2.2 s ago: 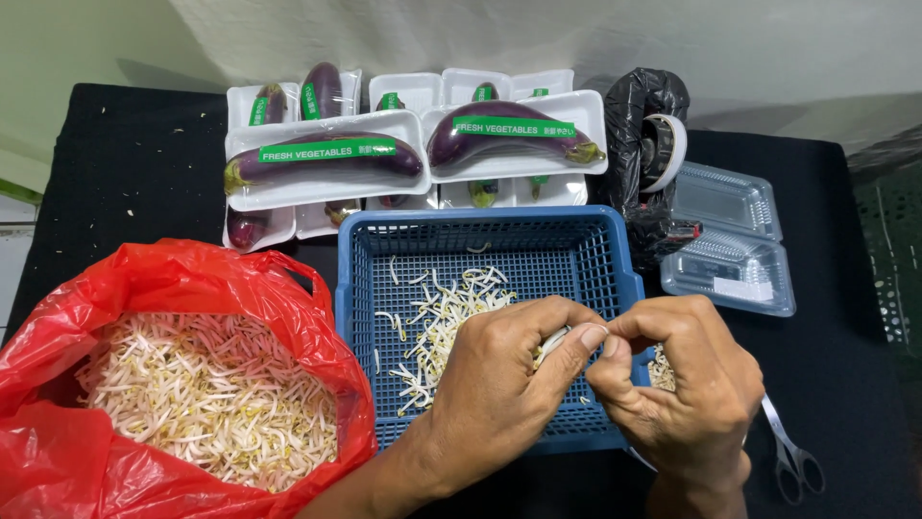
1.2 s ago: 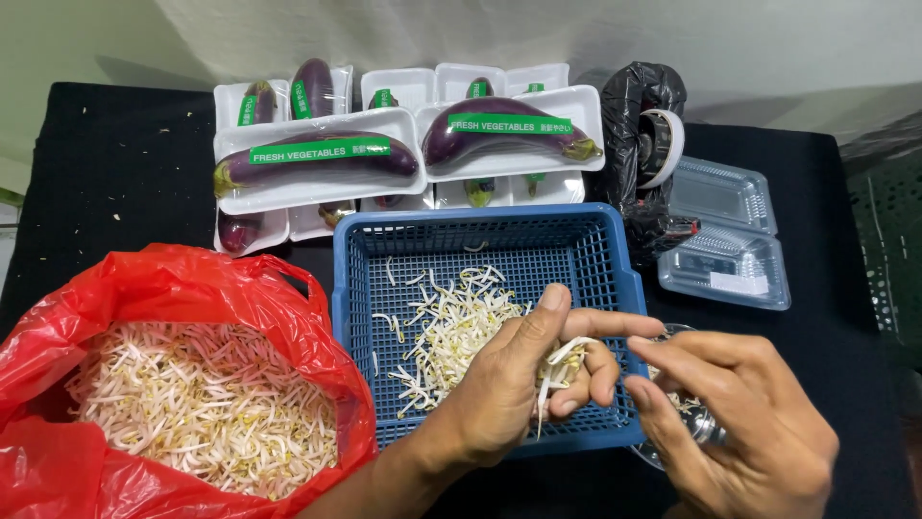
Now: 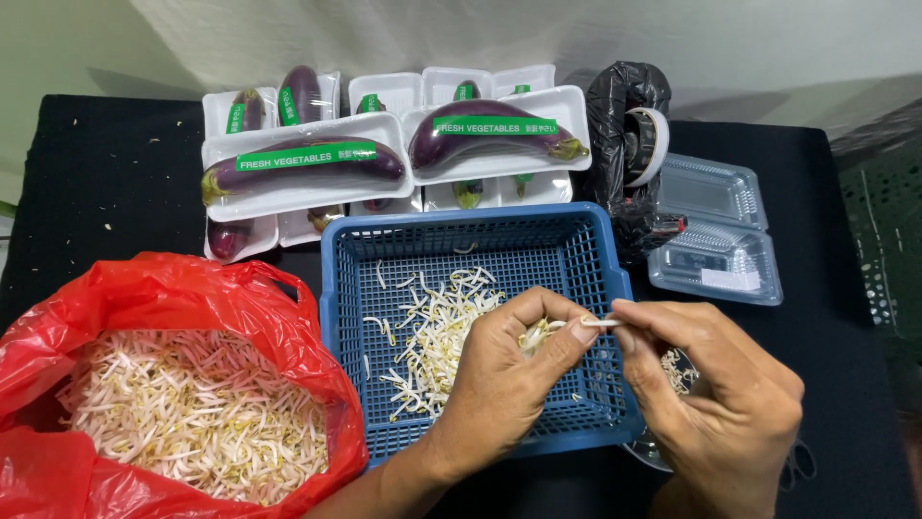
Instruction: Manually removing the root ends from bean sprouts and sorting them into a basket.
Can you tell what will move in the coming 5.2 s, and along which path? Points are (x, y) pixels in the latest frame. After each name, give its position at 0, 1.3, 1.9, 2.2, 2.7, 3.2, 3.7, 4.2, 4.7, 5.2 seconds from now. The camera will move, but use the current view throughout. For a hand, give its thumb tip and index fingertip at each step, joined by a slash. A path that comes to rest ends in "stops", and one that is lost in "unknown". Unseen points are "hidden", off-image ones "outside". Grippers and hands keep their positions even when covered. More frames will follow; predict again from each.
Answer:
handful of bean sprouts: (537, 336) (534, 344) (538, 377) (539, 383) (530, 373) (512, 355) stops
single bean sprout: hidden hidden (573, 345) (569, 346) (599, 359) (569, 341) (587, 339) (575, 345) hidden hidden
left hand: (593, 325)/(593, 334) (600, 332)/(598, 338) (565, 306)/(609, 289) (560, 306)/(609, 284) (549, 305)/(596, 320) (567, 340)/(581, 350) (574, 340)/(578, 311) (589, 351)/(589, 340) (516, 299)/(561, 319) (487, 282)/(576, 281)
right hand: (618, 323)/(618, 310) (659, 335)/(657, 351) (658, 395)/(660, 373) (575, 363)/(584, 367) (620, 356)/(632, 378) (598, 339)/(608, 357) (591, 345)/(593, 345) (595, 345)/(601, 355) (658, 362)/(648, 384) (614, 412)/(612, 395)

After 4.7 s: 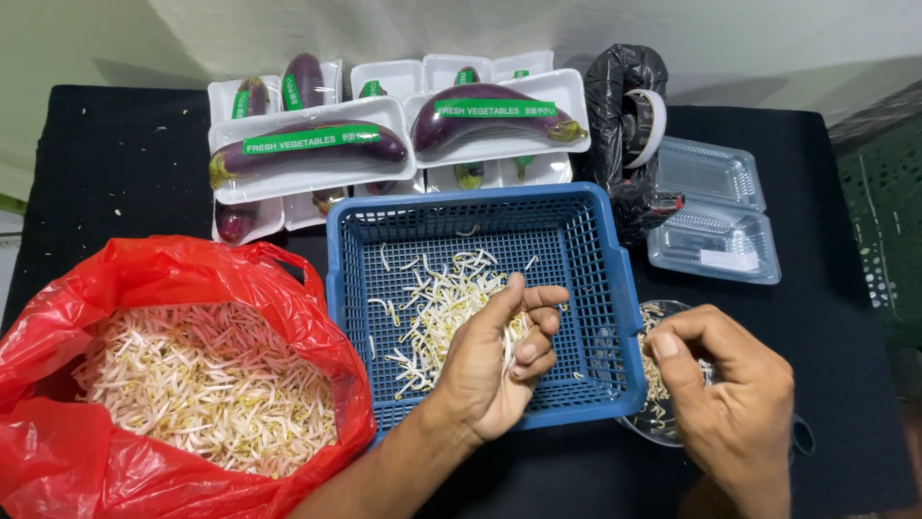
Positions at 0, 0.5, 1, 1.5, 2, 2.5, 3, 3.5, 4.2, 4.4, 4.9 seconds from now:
handful of bean sprouts: (514, 336) (521, 333) (523, 335) (523, 332) (523, 333) (533, 332) (527, 326) (528, 336) (524, 333) (525, 330) (531, 339)
single bean sprout: hidden hidden hidden (546, 342) (546, 351) (583, 307) (565, 302) hidden hidden hidden hidden
left hand: (519, 277)/(563, 295) (491, 259)/(577, 257) (485, 261)/(582, 253) (492, 262)/(576, 254) (491, 260)/(577, 256) (593, 320)/(599, 308) (580, 310)/(577, 319) (486, 267)/(584, 279) (467, 269)/(569, 259) (490, 271)/(571, 273) (526, 287)/(573, 295)
right hand: (657, 332)/(647, 354) (614, 382)/(613, 366) (539, 356)/(543, 315) (565, 355)/(558, 324) (564, 360)/(567, 339) (598, 316)/(608, 312) (591, 319)/(593, 313) (707, 371)/(705, 363) (544, 358)/(548, 354) (567, 345)/(565, 345) (569, 347)/(575, 352)

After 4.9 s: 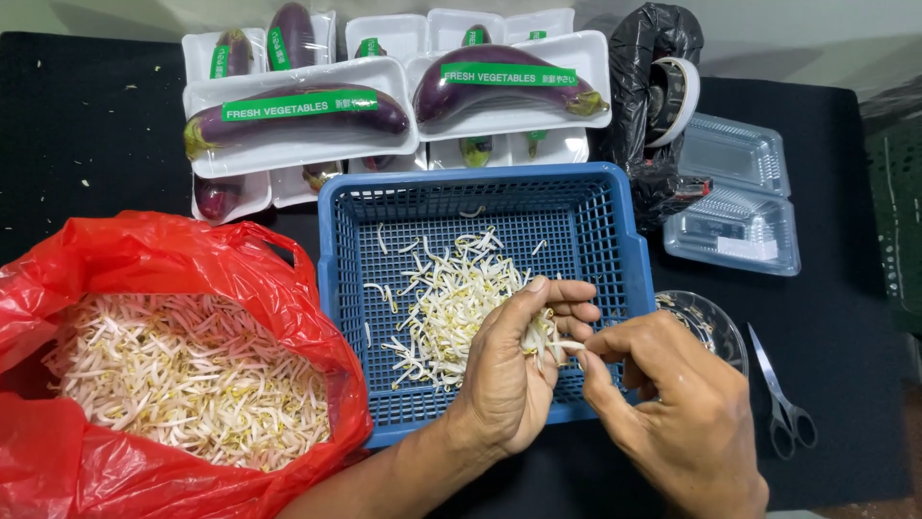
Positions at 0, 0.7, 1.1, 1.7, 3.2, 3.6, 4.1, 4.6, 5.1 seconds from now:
single bean sprout: (568, 346) (580, 310) hidden hidden hidden hidden hidden hidden hidden
single bean sprout: hidden hidden hidden hidden hidden hidden hidden (580, 317) (599, 307)
left hand: (538, 280)/(589, 290) (601, 314)/(601, 327) (503, 262)/(588, 282) (499, 263)/(596, 265) (580, 305)/(579, 312) (476, 260)/(595, 259) (477, 275)/(591, 254) (514, 273)/(585, 274) (595, 312)/(605, 314)
right hand: (585, 350)/(592, 356) (609, 326)/(618, 336) (701, 344)/(701, 368) (596, 358)/(583, 329) (612, 301)/(621, 316) (723, 368)/(724, 353) (561, 368)/(568, 370) (600, 339)/(606, 347) (604, 335)/(604, 340)

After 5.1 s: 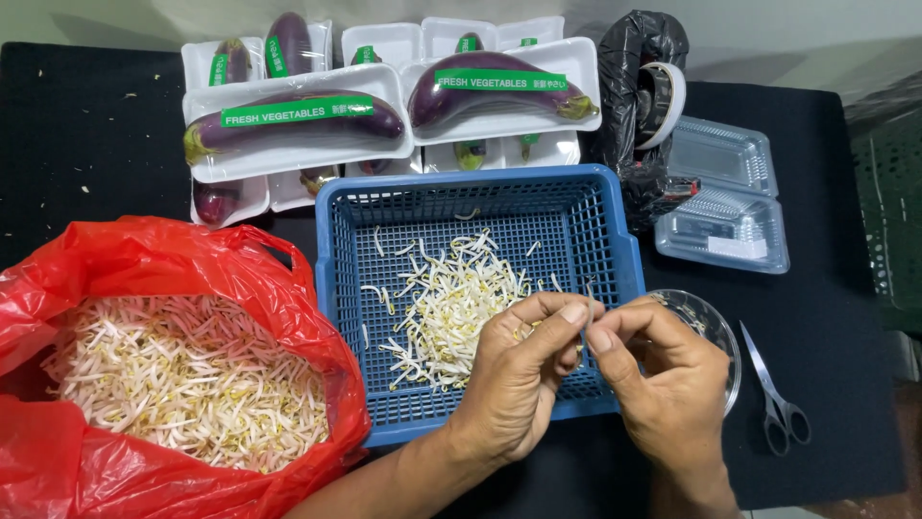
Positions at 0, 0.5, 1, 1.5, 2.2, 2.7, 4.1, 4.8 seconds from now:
handful of bean sprouts: (524, 332) (533, 331) (534, 333) (527, 340) (532, 338) (535, 332) (543, 345) (507, 325)
single bean sprout: (589, 306) (606, 324) (604, 319) (543, 295) hidden hidden hidden hidden
single bean sprout: hidden hidden hidden hidden (554, 331) (586, 316) hidden hidden
left hand: (585, 310)/(595, 312) (597, 317)/(599, 331) (594, 316)/(595, 332) (521, 278)/(581, 294) (483, 272)/(579, 254) (585, 317)/(592, 295) (494, 268)/(597, 267) (455, 251)/(554, 233)
right hand: (594, 333)/(594, 338) (625, 330)/(620, 308) (606, 314)/(615, 318) (707, 335)/(708, 371) (547, 357)/(565, 356) (597, 334)/(602, 339) (600, 367)/(600, 333) (600, 344)/(597, 335)

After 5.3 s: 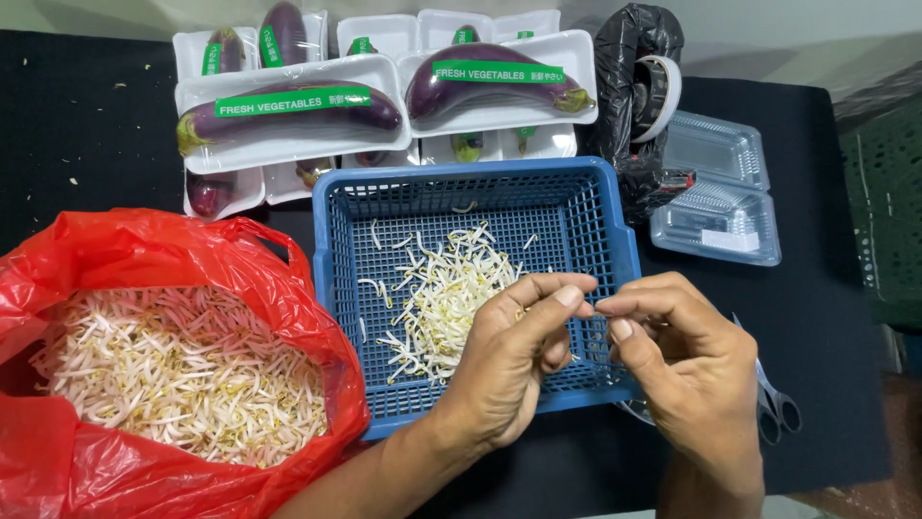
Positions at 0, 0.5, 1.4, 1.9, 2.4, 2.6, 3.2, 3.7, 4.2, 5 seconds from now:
handful of bean sprouts: (521, 313) (541, 351) (518, 332) (517, 332) (521, 331) (536, 331) (532, 331) (529, 331) (535, 333) (520, 317)
single bean sprout: hidden hidden hidden hidden (566, 321) (587, 311) (565, 289) hidden hidden hidden
left hand: (576, 294)/(591, 285) (559, 292)/(588, 312) (468, 253)/(577, 259) (439, 270)/(552, 238) (505, 275)/(566, 264) (592, 321)/(593, 292) (577, 304)/(580, 306) (463, 254)/(576, 245) (460, 253)/(574, 234) (572, 301)/(578, 294)
right hand: (611, 322)/(603, 307) (611, 299)/(613, 304) (624, 328)/(627, 323) (527, 377)/(547, 361) (577, 330)/(579, 334) (601, 316)/(604, 329) (594, 310)/(594, 329) (710, 351)/(704, 345) (568, 354)/(564, 320) (592, 312)/(586, 301)

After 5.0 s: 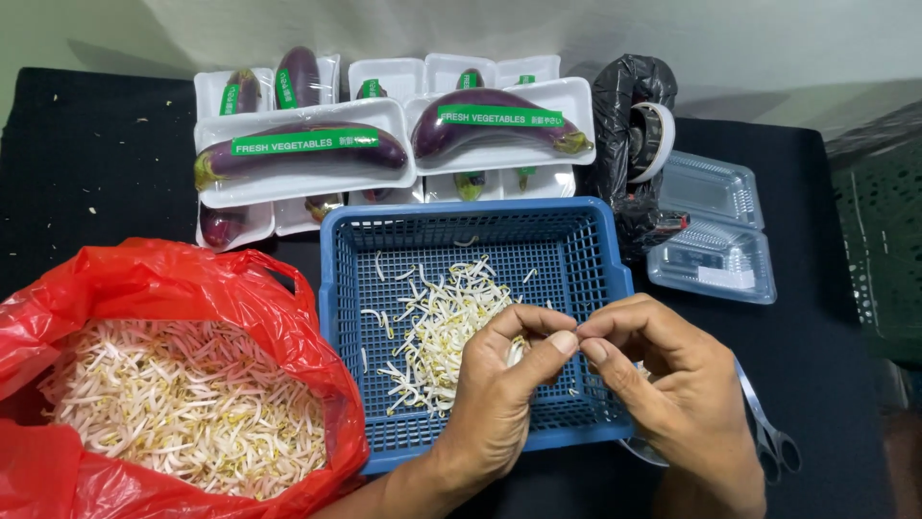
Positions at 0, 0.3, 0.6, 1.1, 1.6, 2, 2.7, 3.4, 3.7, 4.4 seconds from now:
single bean sprout: (576, 333) (580, 329) (580, 333) (553, 317) hidden hidden hidden hidden hidden hidden
single bean sprout: hidden hidden hidden hidden hidden (524, 355) (563, 325) hidden hidden hidden
single bean sprout: hidden hidden hidden hidden hidden hidden hidden (525, 351) (537, 358) (558, 338)
left hand: (568, 336)/(574, 329) (569, 331)/(570, 327) (569, 333)/(573, 328) (536, 311)/(539, 297) (442, 281)/(550, 262) (426, 291)/(535, 250) (581, 342)/(576, 336) (455, 280)/(554, 267) (464, 293)/(560, 268) (492, 300)/(558, 277)
right hand: (587, 347)/(582, 336) (599, 342)/(595, 310) (580, 349)/(586, 315) (590, 351)/(589, 330) (675, 417)/(676, 412) (525, 374)/(536, 365) (586, 341)/(584, 353) (701, 394)/(699, 392) (574, 387)/(581, 365) (574, 356)/(574, 361)

